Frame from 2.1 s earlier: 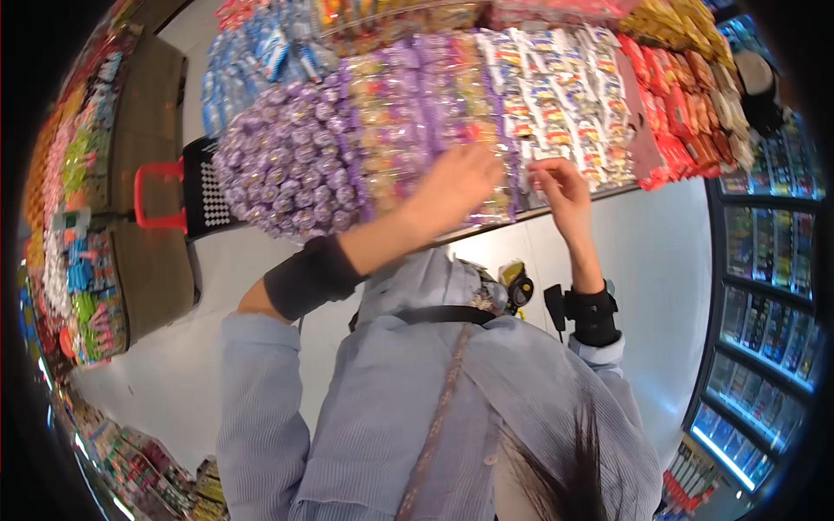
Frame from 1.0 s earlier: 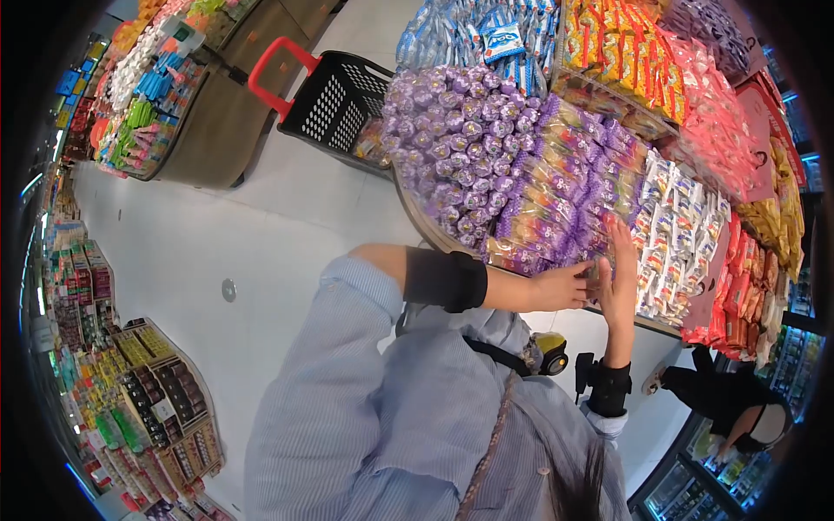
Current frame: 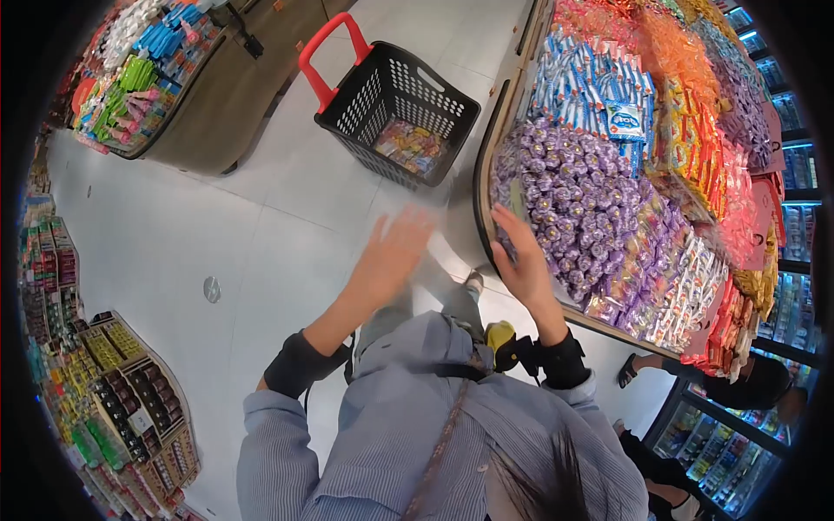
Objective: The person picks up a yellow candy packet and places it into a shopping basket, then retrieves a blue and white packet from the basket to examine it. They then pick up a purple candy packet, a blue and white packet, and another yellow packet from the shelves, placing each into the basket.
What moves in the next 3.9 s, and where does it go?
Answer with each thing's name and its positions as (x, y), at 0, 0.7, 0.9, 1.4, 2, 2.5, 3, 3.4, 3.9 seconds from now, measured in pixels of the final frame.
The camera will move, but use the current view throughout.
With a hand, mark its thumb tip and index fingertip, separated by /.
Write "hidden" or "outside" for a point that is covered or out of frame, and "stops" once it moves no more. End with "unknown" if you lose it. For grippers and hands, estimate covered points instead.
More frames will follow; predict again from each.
left hand: (415, 259)/(431, 226) (296, 152)/(293, 135) (300, 122)/(299, 108) (330, 98)/(333, 88) (366, 105)/(368, 99) (381, 123)/(383, 121) (386, 121)/(386, 118) (389, 130)/(389, 128) (392, 129)/(392, 127)
right hand: (498, 246)/(498, 215) (377, 138)/(384, 113) (371, 112)/(379, 94) (386, 92)/(396, 84) (391, 109)/(398, 109) (416, 141)/(412, 144) (421, 142)/(417, 145) (422, 148)/(419, 151) (416, 148)/(412, 150)

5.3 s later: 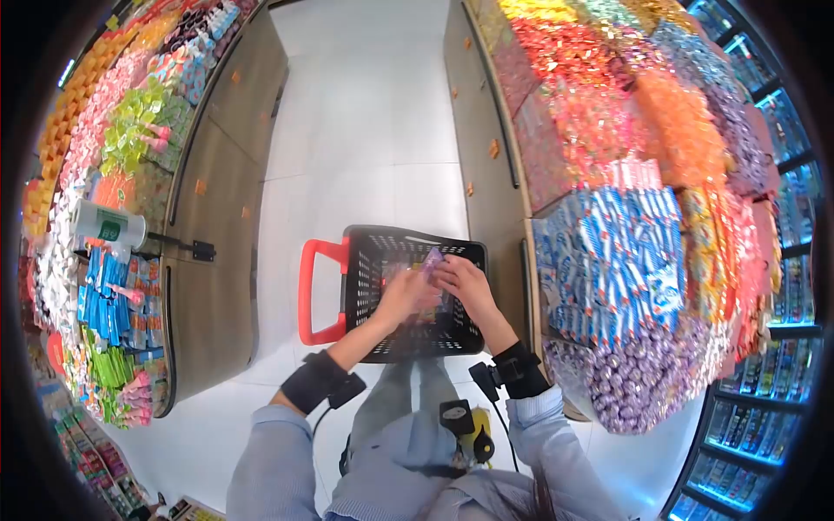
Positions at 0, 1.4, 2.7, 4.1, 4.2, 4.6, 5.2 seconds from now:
purple-edged clear candy packet: (431, 264) (547, 441) (642, 446) (678, 397) stops
left hand: (421, 277)/(424, 279) (565, 489)/(565, 478) (674, 462)/(675, 457) (702, 417)/(708, 408) (703, 415)/(708, 406) (703, 378)/(707, 372) (693, 368)/(698, 362)
right hand: (455, 261)/(446, 258) (570, 514)/(568, 500) (674, 472)/(670, 468) (712, 403)/(708, 406) (712, 401)/(707, 404) (719, 398)/(713, 397) (720, 398)/(715, 398)

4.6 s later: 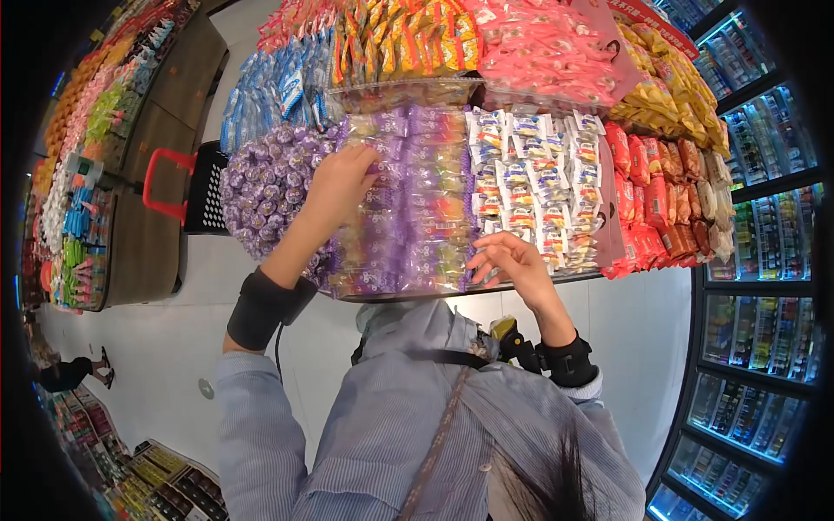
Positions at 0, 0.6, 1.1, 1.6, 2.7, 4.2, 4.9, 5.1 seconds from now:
left hand: (374, 178)/(374, 163) (369, 172)/(374, 158) (370, 173)/(374, 160) (405, 218)/(399, 188) (189, 336)/(177, 325) (177, 223)/(176, 212) (192, 143)/(195, 134) (191, 133)/(193, 125)
right hand: (491, 247)/(478, 246) (503, 252)/(489, 251) (505, 254)/(490, 253) (501, 253)/(489, 249) (250, 329)/(250, 324) (266, 208)/(265, 205) (273, 102)/(288, 96) (286, 96)/(304, 97)

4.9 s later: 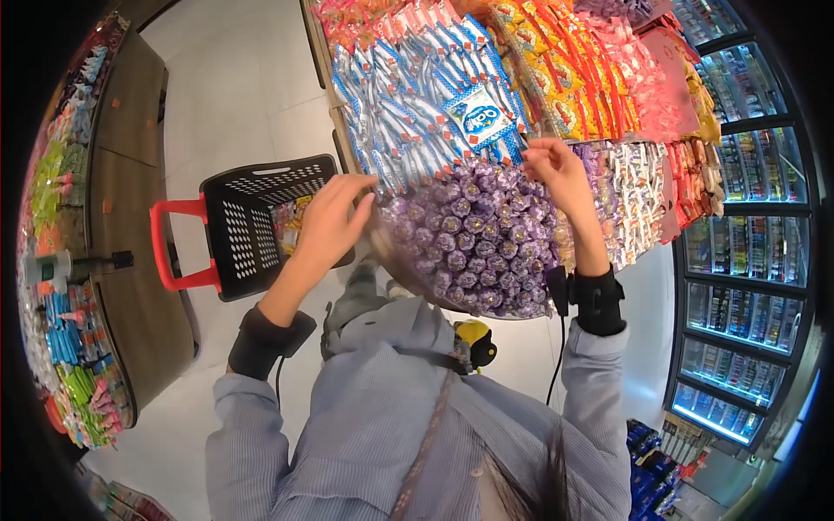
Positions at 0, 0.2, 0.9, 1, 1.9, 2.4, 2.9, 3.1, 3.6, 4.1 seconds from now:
blue and white QQ candy packet: (480, 117) (480, 117) (477, 157) (462, 186) (447, 227) (540, 164) (510, 122) (492, 116) (480, 121) hidden
left hand: (369, 198)/(371, 181) (351, 180)/(354, 165) (387, 163)/(394, 124) (413, 195)/(425, 155) (425, 247)/(435, 225) (430, 149)/(437, 136) (481, 147)/(470, 142) (471, 156)/(456, 150) (466, 161)/(450, 151) (460, 164)/(457, 148)
right hand: (532, 153)/(532, 143) (510, 135)/(516, 135) (501, 115)/(505, 118) (480, 139)/(483, 140) (458, 202)/(459, 195) (549, 159)/(554, 149) (511, 121)/(526, 107) (492, 123)/(506, 107) (478, 134)/(482, 117) (468, 146)/(475, 135)

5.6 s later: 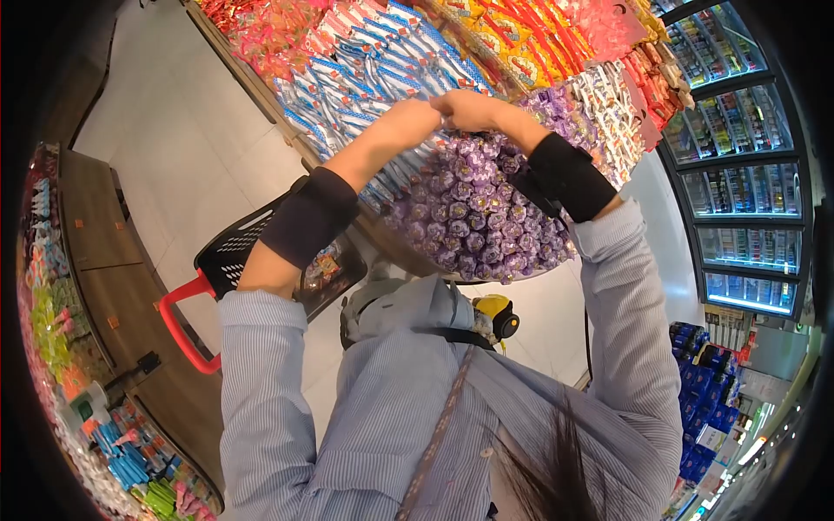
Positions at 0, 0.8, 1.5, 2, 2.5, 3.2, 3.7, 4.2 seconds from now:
left hand: (426, 131)/(422, 131) (439, 114)/(442, 114) (445, 131)/(446, 113) (402, 264)/(389, 238) (321, 362)/(302, 352) (269, 361)/(256, 352) (273, 324)/(266, 315) (289, 322)/(282, 313)
right hand: (448, 125)/(438, 113) (544, 187)/(536, 172) (573, 245)/(568, 229) (559, 301)/(553, 290) (468, 347)/(458, 341) (311, 332)/(309, 325) (319, 301)/(319, 300) (336, 293)/(339, 294)

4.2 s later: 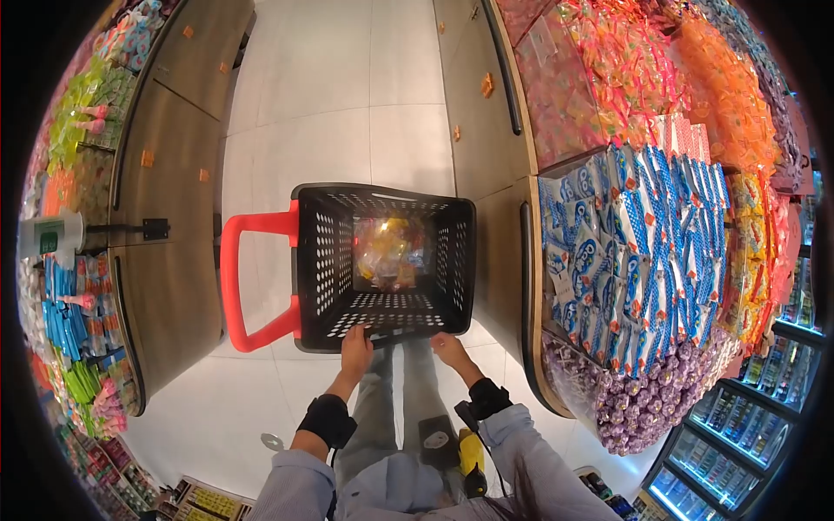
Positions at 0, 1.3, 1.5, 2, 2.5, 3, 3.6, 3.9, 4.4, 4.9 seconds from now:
yellow candy packet with pink edges: hidden hidden hidden hidden hidden hidden (368, 234) (367, 235) (380, 253) (389, 295)
left hand: (367, 339)/(365, 324) (371, 307)/(369, 294) (373, 305)/(372, 291) (373, 291)/(374, 277) (368, 286)/(369, 274) (372, 261)/(370, 247) (376, 247)/(376, 234) (376, 243)/(376, 234) (386, 268)/(387, 255) (382, 302)/(384, 295)
right hand: (431, 339)/(432, 341) (435, 321)/(431, 321) (433, 320)/(429, 320) (429, 307)/(424, 308) (425, 304)/(420, 304) (410, 273)/(407, 274) (402, 267)/(401, 270) (405, 268)/(402, 271) (407, 285)/(403, 288) (413, 311)/(404, 314)

